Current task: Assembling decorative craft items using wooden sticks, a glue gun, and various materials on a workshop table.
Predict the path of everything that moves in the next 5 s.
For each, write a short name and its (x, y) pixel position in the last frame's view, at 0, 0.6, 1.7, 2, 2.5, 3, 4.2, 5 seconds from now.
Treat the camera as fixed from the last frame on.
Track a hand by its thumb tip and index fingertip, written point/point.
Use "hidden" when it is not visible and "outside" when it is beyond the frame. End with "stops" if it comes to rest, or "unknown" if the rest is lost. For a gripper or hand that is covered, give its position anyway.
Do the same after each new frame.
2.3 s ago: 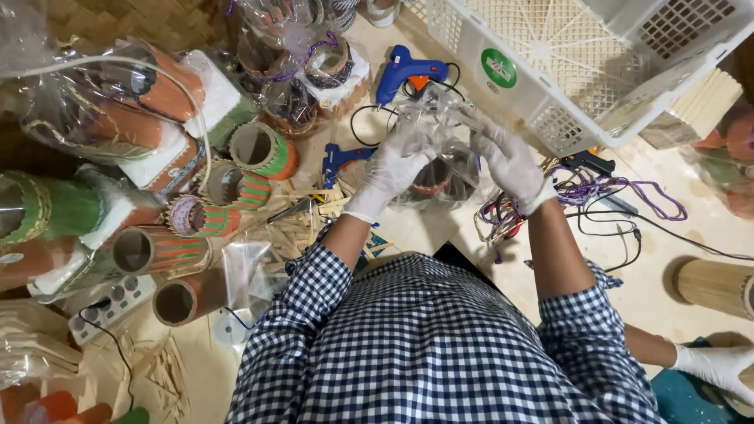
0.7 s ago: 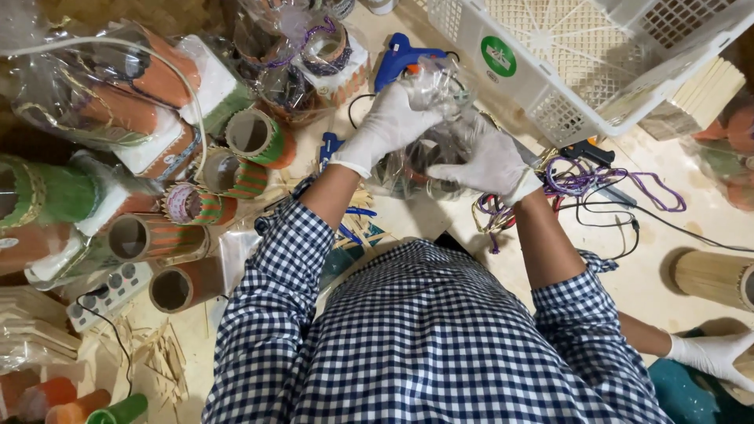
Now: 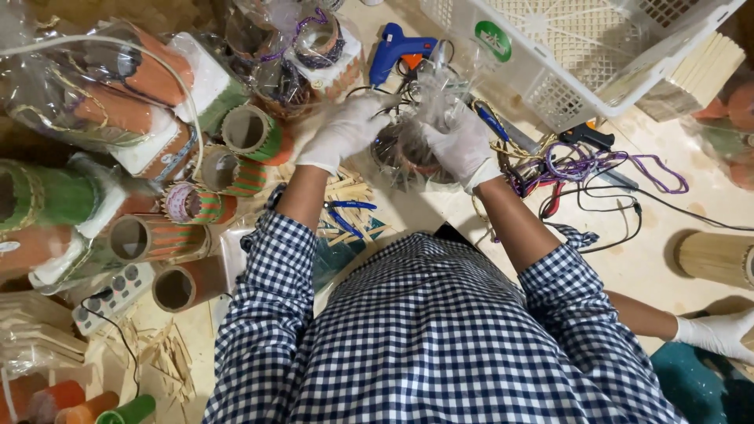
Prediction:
cellophane-wrapped tube holder set: (426, 135) (433, 138) (440, 135) (441, 134) (444, 135) (439, 134) (436, 144) (429, 144)
short blue ribbon: hidden hidden (436, 160) (424, 142) (446, 132) (447, 137) (458, 140) (454, 135)
left hand: (389, 120)/(397, 96) (431, 152)/(423, 142) (435, 144)/(428, 139) (431, 158)/(427, 151) (439, 133)/(430, 131) (445, 136)/(442, 129) (460, 143)/(459, 103) (441, 117)/(435, 88)
right hand: (408, 136)/(429, 127) (417, 151)/(417, 131) (423, 156)/(436, 137) (422, 142)/(434, 131) (448, 144)/(446, 126) (437, 153)/(450, 142) (467, 150)/(464, 141) (457, 153)/(457, 151)

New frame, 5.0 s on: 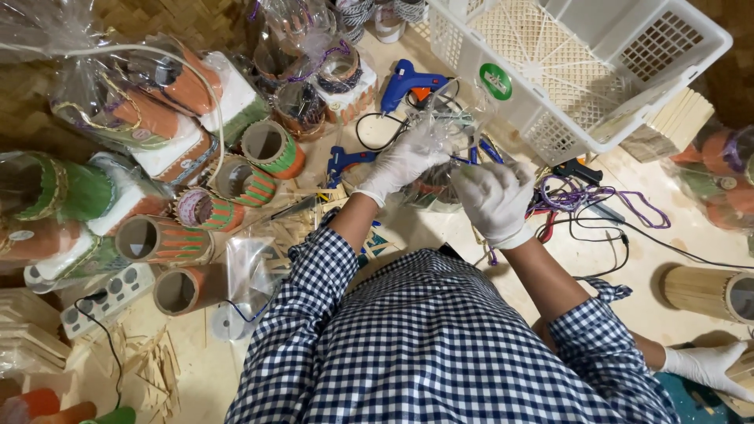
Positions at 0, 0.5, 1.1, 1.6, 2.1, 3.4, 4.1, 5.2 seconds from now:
short blue ribbon: (459, 160) hidden hidden hidden (455, 161) hidden (447, 155) (439, 159)
left hand: (449, 144)/(444, 117) (451, 148)/(452, 122) (452, 143)/(450, 126) (462, 161)/(457, 135) (458, 158)/(460, 133) (458, 157)/(457, 119) (444, 157)/(445, 128) (436, 163)/(428, 159)
right hand: (461, 177)/(461, 175) (472, 173)/(459, 170) (465, 159)/(469, 164) (460, 166)/(463, 174) (473, 195)/(465, 183) (460, 157)/(466, 161) (448, 163)/(450, 172) (443, 159)/(453, 153)

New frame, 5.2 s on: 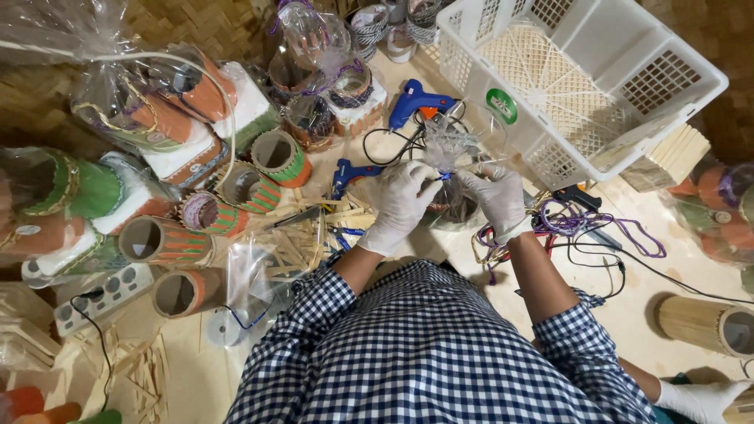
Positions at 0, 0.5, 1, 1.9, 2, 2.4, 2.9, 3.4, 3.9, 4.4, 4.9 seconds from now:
left hand: (442, 180)/(434, 175) (441, 177)/(433, 174) (444, 181)/(440, 174) (439, 188)/(433, 182) (432, 186)/(427, 180) (418, 173)/(419, 171) (443, 149)/(442, 135) (429, 161)/(431, 135) (455, 185)/(451, 135) (462, 157)/(449, 146) (460, 147)/(447, 139)
right hand: (449, 176)/(459, 170) (449, 177)/(458, 171) (451, 183)/(459, 176) (434, 205)/(441, 197) (447, 193)/(454, 185) (429, 161)/(436, 145) (455, 167)/(446, 145) (445, 169)/(445, 159) (446, 165)/(452, 159) (457, 170)/(459, 172) (452, 188)/(451, 179)

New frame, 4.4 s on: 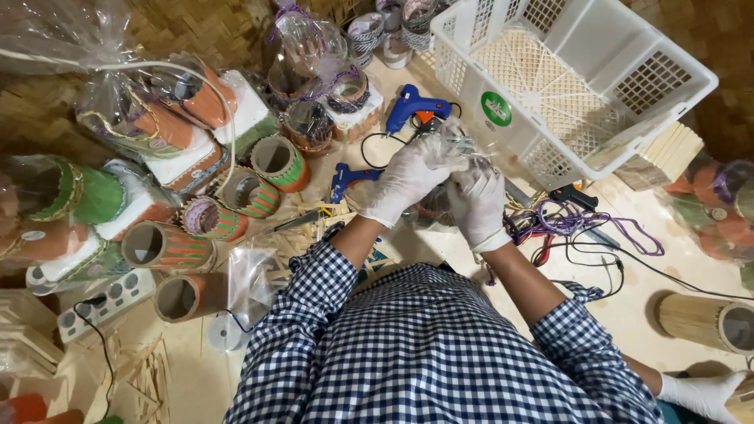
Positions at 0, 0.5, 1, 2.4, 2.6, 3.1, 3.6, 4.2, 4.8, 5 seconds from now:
cellophane-wrapped tube holder set: (441, 188) (436, 183) (437, 184) (432, 186) (427, 190) (422, 188) (432, 196) (421, 197) stops
clear plastic bag: (253, 283) (253, 283) (253, 283) (253, 283) (253, 283) (253, 283) (253, 283) (253, 283) (286, 302) (290, 309)
left hand: (457, 164)/(445, 153) (455, 154)/(442, 147) (448, 157)/(438, 151) (440, 173)/(439, 123) (415, 126)/(421, 108) (402, 126)/(402, 127) (441, 163)/(413, 141) (386, 172)/(375, 152) (277, 271)/(270, 255) (245, 292)/(241, 278)
right hand: (454, 177)/(455, 179) (449, 194)/(447, 186) (437, 195)/(446, 185) (428, 181)/(448, 156) (449, 181)/(496, 139) (453, 193)/(443, 191) (476, 147)/(498, 123) (501, 175)/(497, 152) (422, 186)/(425, 170) (432, 187)/(430, 163)

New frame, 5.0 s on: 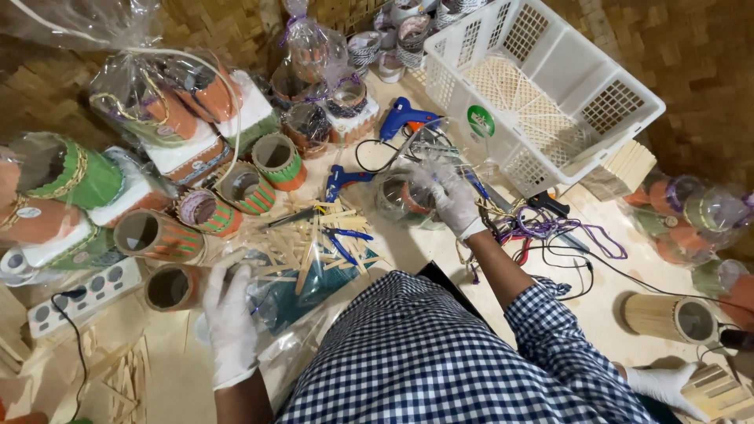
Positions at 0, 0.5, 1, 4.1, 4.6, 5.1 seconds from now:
cellophane-wrapped tube holder set: (417, 188) (430, 187) (451, 184) (530, 53) (526, 54) hidden
short blue ribbon: (447, 172) (456, 171) (476, 167) (558, 15) (560, 16) hidden
clear plastic bag: (283, 300) (273, 293) (264, 283) hidden (253, 252) (230, 316)
left hand: (249, 268)/(246, 255) (301, 259)/(303, 259) (311, 254)/(316, 251) unknown
right hand: (427, 179)/(424, 160) (448, 172)/(450, 155) (465, 166)/(462, 154) (555, 71)/(546, 67) (550, 86)/(567, 97) (401, 128)/(404, 127)

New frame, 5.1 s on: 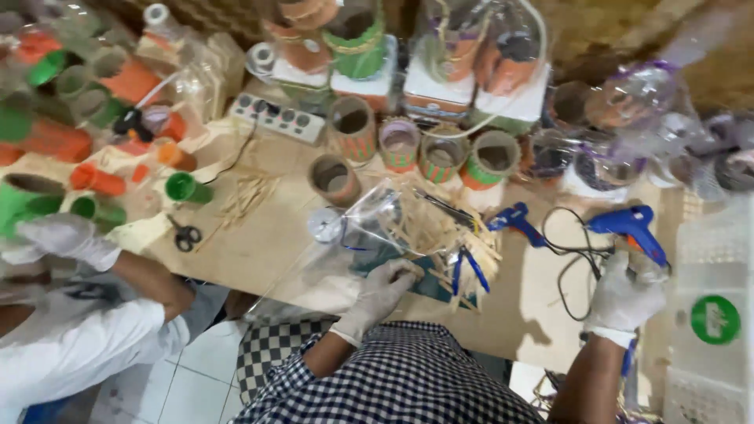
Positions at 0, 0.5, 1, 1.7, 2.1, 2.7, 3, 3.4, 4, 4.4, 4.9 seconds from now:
roll of white label stickers: (155, 16) (155, 16) (155, 16) (155, 16) (166, 5) outside outside outside (441, 172) (656, 305) (560, 289)
left hand: (413, 274)/(420, 276) (318, 248)/(317, 242) (252, 243)/(251, 241) (268, 268)/(266, 249) (266, 248)/(247, 246) (273, 268)/(269, 251) (268, 267)/(263, 249) (249, 248)/(242, 234) (456, 289)/(422, 216) (539, 394)/(527, 369) (497, 347)/(512, 330)
right hand: (626, 249)/(630, 251) (434, 199)/(436, 198) (234, 75)/(229, 73) (176, 8)/outside (179, 18)/(181, 7) outside outside outside (434, 197)/(450, 177) (619, 300)/(645, 314) (531, 282)/(545, 277)

